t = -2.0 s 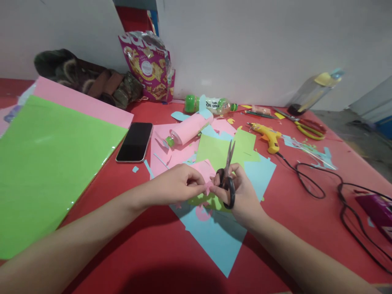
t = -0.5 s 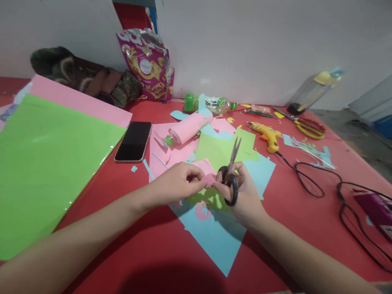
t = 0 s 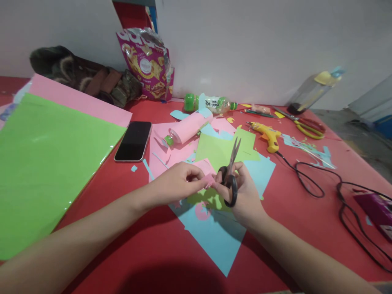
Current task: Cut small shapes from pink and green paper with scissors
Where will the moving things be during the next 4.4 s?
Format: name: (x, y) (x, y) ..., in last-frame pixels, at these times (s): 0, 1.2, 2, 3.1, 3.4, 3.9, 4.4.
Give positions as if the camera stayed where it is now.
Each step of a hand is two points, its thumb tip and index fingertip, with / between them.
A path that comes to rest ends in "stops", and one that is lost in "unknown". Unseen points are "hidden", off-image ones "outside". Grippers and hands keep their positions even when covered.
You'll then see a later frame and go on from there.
small pink paper cutout: (209, 180) (210, 181) (211, 182) (209, 183) (209, 183) (209, 185) (206, 189)
left hand: (212, 178)/(196, 193) (216, 179)/(206, 190) (214, 180)/(206, 191) (201, 182)/(200, 195) (203, 183)/(200, 195) (208, 184)/(202, 198) (203, 188)/(199, 200)

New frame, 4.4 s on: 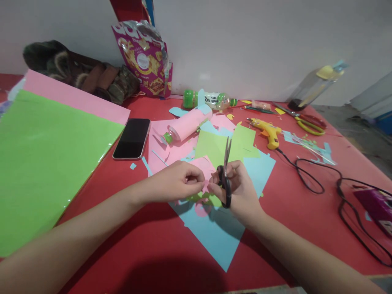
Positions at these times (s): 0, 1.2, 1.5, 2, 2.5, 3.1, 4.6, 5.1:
black-handled scissors: (225, 172) (234, 169) (232, 169) (230, 170) stops
small pink paper cutout: (206, 186) (210, 177) (211, 179) (211, 180) (212, 180) (210, 181) stops
left hand: (203, 185)/(198, 197) (207, 177)/(198, 189) (209, 178)/(201, 191) (210, 180)/(205, 193) (212, 180)/(208, 191) (210, 180)/(206, 193) (208, 179)/(197, 191) (212, 180)/(199, 192)
right hand: (208, 186)/(228, 176) (215, 178)/(235, 173) (213, 178)/(234, 173) (210, 183)/(231, 174) (212, 179)/(231, 173) (211, 181)/(232, 173) (213, 177)/(233, 172) (210, 182)/(231, 174)

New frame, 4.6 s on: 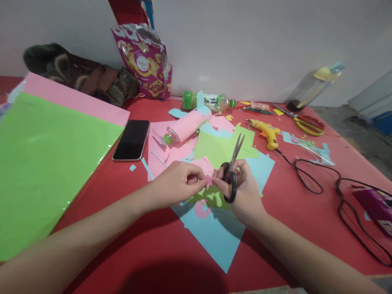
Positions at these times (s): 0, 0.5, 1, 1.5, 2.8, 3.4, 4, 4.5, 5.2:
black-handled scissors: (231, 169) (228, 171) (227, 170) (227, 168) (222, 171) (221, 171) (221, 171) (223, 167) (252, 152)
trimmed pink paper sheet: (200, 167) (200, 167) (200, 167) (200, 167) (200, 167) (195, 178) (196, 178) (191, 174) (181, 163)
left hand: (208, 180)/(197, 192) (212, 181)/(199, 193) (210, 181)/(197, 191) (202, 171)/(197, 181) (182, 191)/(178, 199) (189, 185)/(182, 175) (192, 178)/(187, 168) (182, 166)/(176, 171) (217, 148)/(216, 146)
right hand: (212, 178)/(233, 172) (209, 183)/(231, 174) (208, 183)/(228, 173) (209, 182)/(228, 171) (206, 185)/(224, 172) (205, 185)/(224, 173) (206, 184)/(224, 172) (209, 180)/(226, 168) (235, 154)/(255, 152)

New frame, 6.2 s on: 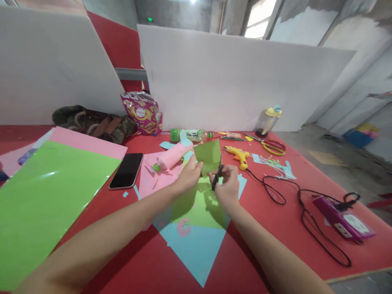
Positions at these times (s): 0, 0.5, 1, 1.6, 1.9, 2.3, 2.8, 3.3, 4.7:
black-handled scissors: (218, 174) (203, 181) (203, 180) (208, 179) (210, 178) (206, 177) (191, 189) stops
green paper square: (198, 167) (188, 168) (189, 168) (187, 168) (191, 169) (182, 162) (171, 150) (176, 156) (179, 155)
right hand: (210, 174)/(222, 172) (199, 186)/(205, 180) (198, 185)/(206, 181) (195, 183)/(211, 178) (197, 182)/(212, 178) (195, 182)/(208, 180) (184, 195)/(193, 193) (185, 194)/(192, 193) (184, 195)/(195, 196)

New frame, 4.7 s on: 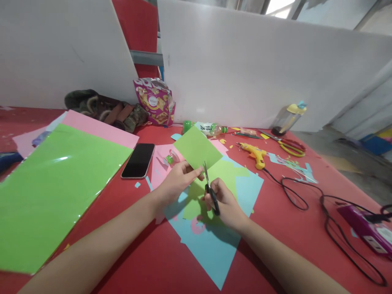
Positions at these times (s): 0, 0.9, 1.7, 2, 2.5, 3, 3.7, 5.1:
black-handled scissors: (209, 188) (206, 191) (206, 190) (206, 191) (204, 192) (202, 194) (205, 191) (214, 184)
green paper square: (198, 149) (210, 152) (212, 154) (216, 159) (216, 164) (211, 173) (194, 188) (194, 188)
small green paper cutout: hidden hidden hidden hidden hidden hidden (187, 171) (204, 195)
left hand: (205, 169)/(203, 172) (198, 168)/(194, 172) (199, 167)/(195, 172) (198, 173)/(194, 176) (197, 178)/(191, 179) (190, 178)/(184, 181) (189, 171)/(182, 175) (201, 194)/(199, 198)
right hand: (203, 193)/(213, 194) (200, 200)/(213, 198) (201, 198)/(211, 197) (204, 198)/(210, 197) (204, 203)/(210, 199) (202, 206)/(209, 201) (200, 197)/(211, 197) (202, 198)/(217, 187)

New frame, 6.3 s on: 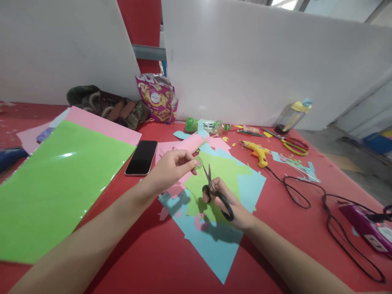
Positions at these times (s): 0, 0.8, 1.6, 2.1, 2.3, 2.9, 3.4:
small green paper cutout: (198, 163) (203, 169) (205, 169) stops
left hand: (200, 162)/(196, 170) (203, 167)/(201, 176) (204, 169)/(202, 178) stops

